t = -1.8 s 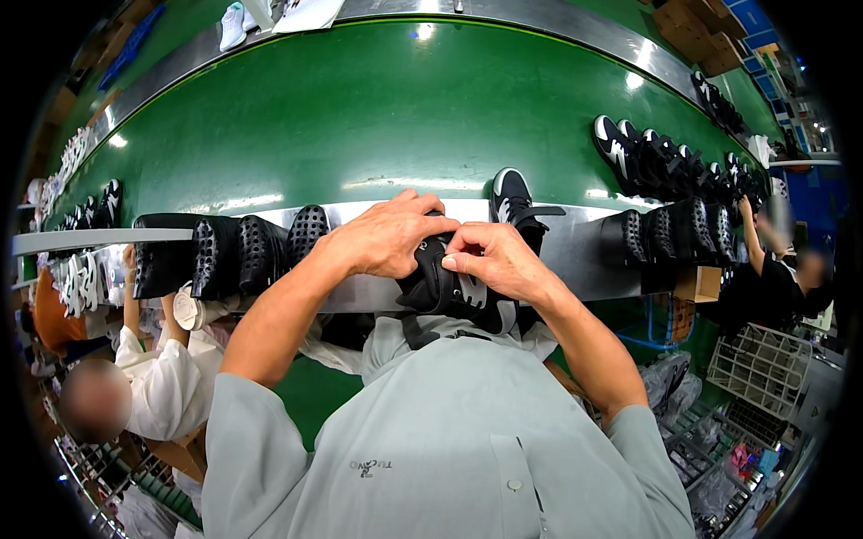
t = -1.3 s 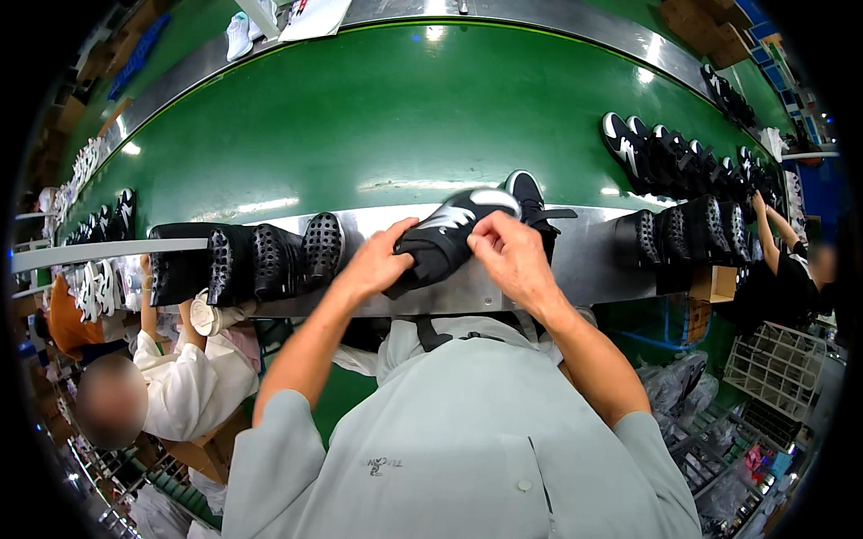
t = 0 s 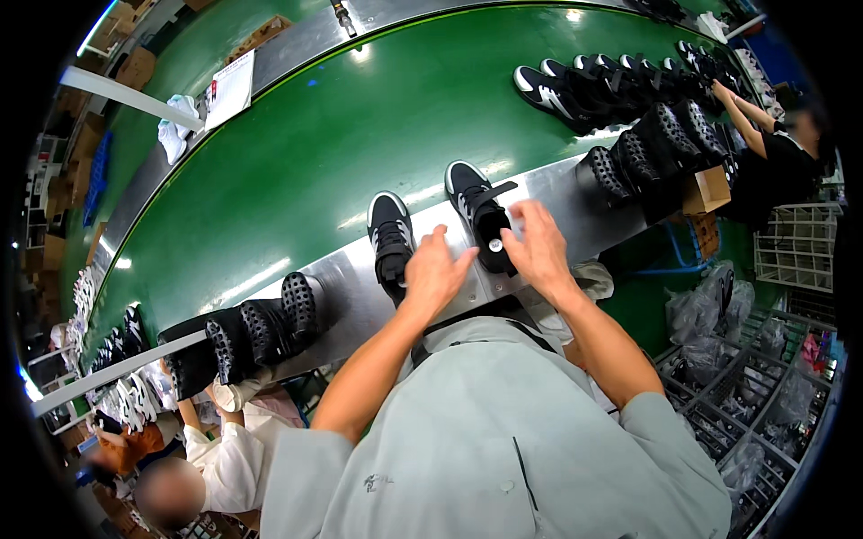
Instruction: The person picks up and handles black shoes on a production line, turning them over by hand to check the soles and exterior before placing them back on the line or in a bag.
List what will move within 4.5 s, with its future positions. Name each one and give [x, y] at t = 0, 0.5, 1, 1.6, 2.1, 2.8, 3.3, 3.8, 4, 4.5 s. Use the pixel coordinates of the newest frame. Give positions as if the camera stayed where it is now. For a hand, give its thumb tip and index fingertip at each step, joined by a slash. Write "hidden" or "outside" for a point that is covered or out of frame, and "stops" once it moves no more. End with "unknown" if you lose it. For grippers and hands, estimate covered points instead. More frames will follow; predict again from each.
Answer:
black and white sneaker: [481, 216] [482, 206] [476, 209] [471, 215] [460, 223] stops
left hand: [463, 252]/[443, 232] [456, 232]/[448, 215] [461, 235]/[460, 223] [465, 252]/[452, 251] [453, 246]/[441, 253] [448, 246]/[449, 260] [457, 251]/[449, 256] [450, 247]/[449, 235] [446, 279]/[445, 270] [470, 292]/[463, 279]
right hand: [499, 233]/[503, 219] [479, 230]/[473, 224] [487, 232]/[493, 202] [469, 249]/[484, 246] [483, 240]/[480, 237] [469, 246]/[472, 256] [467, 252]/[471, 263] [473, 251]/[484, 246] [474, 254]/[484, 239] [483, 245]/[476, 233]

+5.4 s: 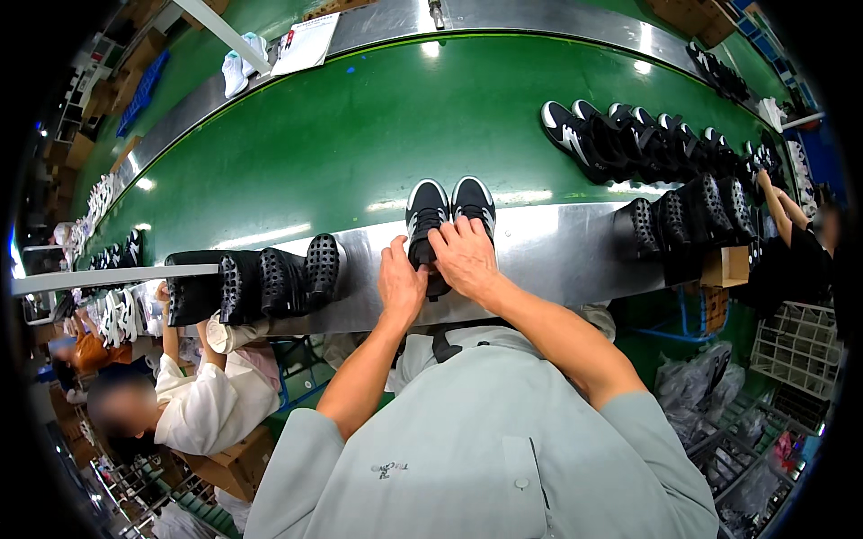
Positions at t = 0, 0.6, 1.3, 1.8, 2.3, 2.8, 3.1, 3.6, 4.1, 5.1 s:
black and white sneaker: [426, 232] [425, 234] [416, 216] [354, 179] stops
black and white sneaker: [473, 222] [476, 221] [459, 221] [393, 172] stops
black and white sneaker: [572, 140] [572, 140] [572, 140] [557, 150] [485, 225] [456, 222] [457, 227] [457, 227] [457, 227] [470, 232]
black and white sneaker: [601, 136] [601, 136] [601, 136] [591, 144] [532, 217] [511, 234] [507, 233] [518, 240] [531, 227] [517, 240]
black perforated plastic shoe insert: hidden hidden hidden hidden hidden [675, 222] [679, 221] [539, 264] [544, 240] hidden
left hand: [419, 265]/[403, 235] [416, 269]/[398, 241] [458, 272]/[446, 255] [439, 237]/[433, 218] [494, 203]/[488, 171] [513, 242]/[510, 217] [506, 225]/[507, 209] [519, 232]/[518, 226] [531, 235]/[541, 224] [450, 269]/[437, 249]
right hand: [441, 255]/[438, 234] [447, 254]/[449, 225] [530, 243]/[540, 220] [592, 179]/[592, 165] [509, 263]/[516, 248] [666, 248]/[689, 248] [671, 238]/[689, 249] [543, 278]/[559, 286] [528, 253]/[538, 251] [529, 264]/[551, 259]

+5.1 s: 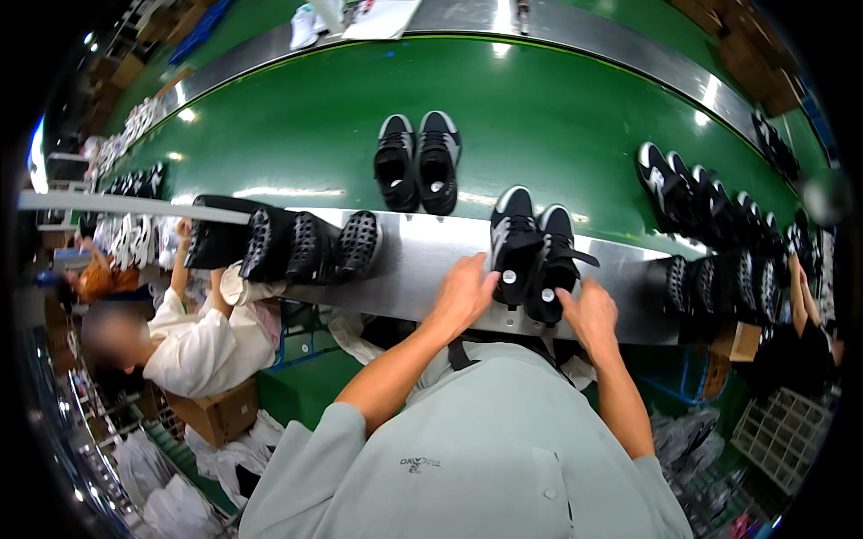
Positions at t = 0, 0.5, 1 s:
black perforated plastic shoe insert: [309, 248] [302, 242] [472, 285]
left hand: [485, 276]/[476, 253] [310, 272]/[287, 265] [479, 247]/[478, 222]
right hand: [560, 290]/[581, 291] [513, 285]/[525, 287] [487, 288]/[475, 299]

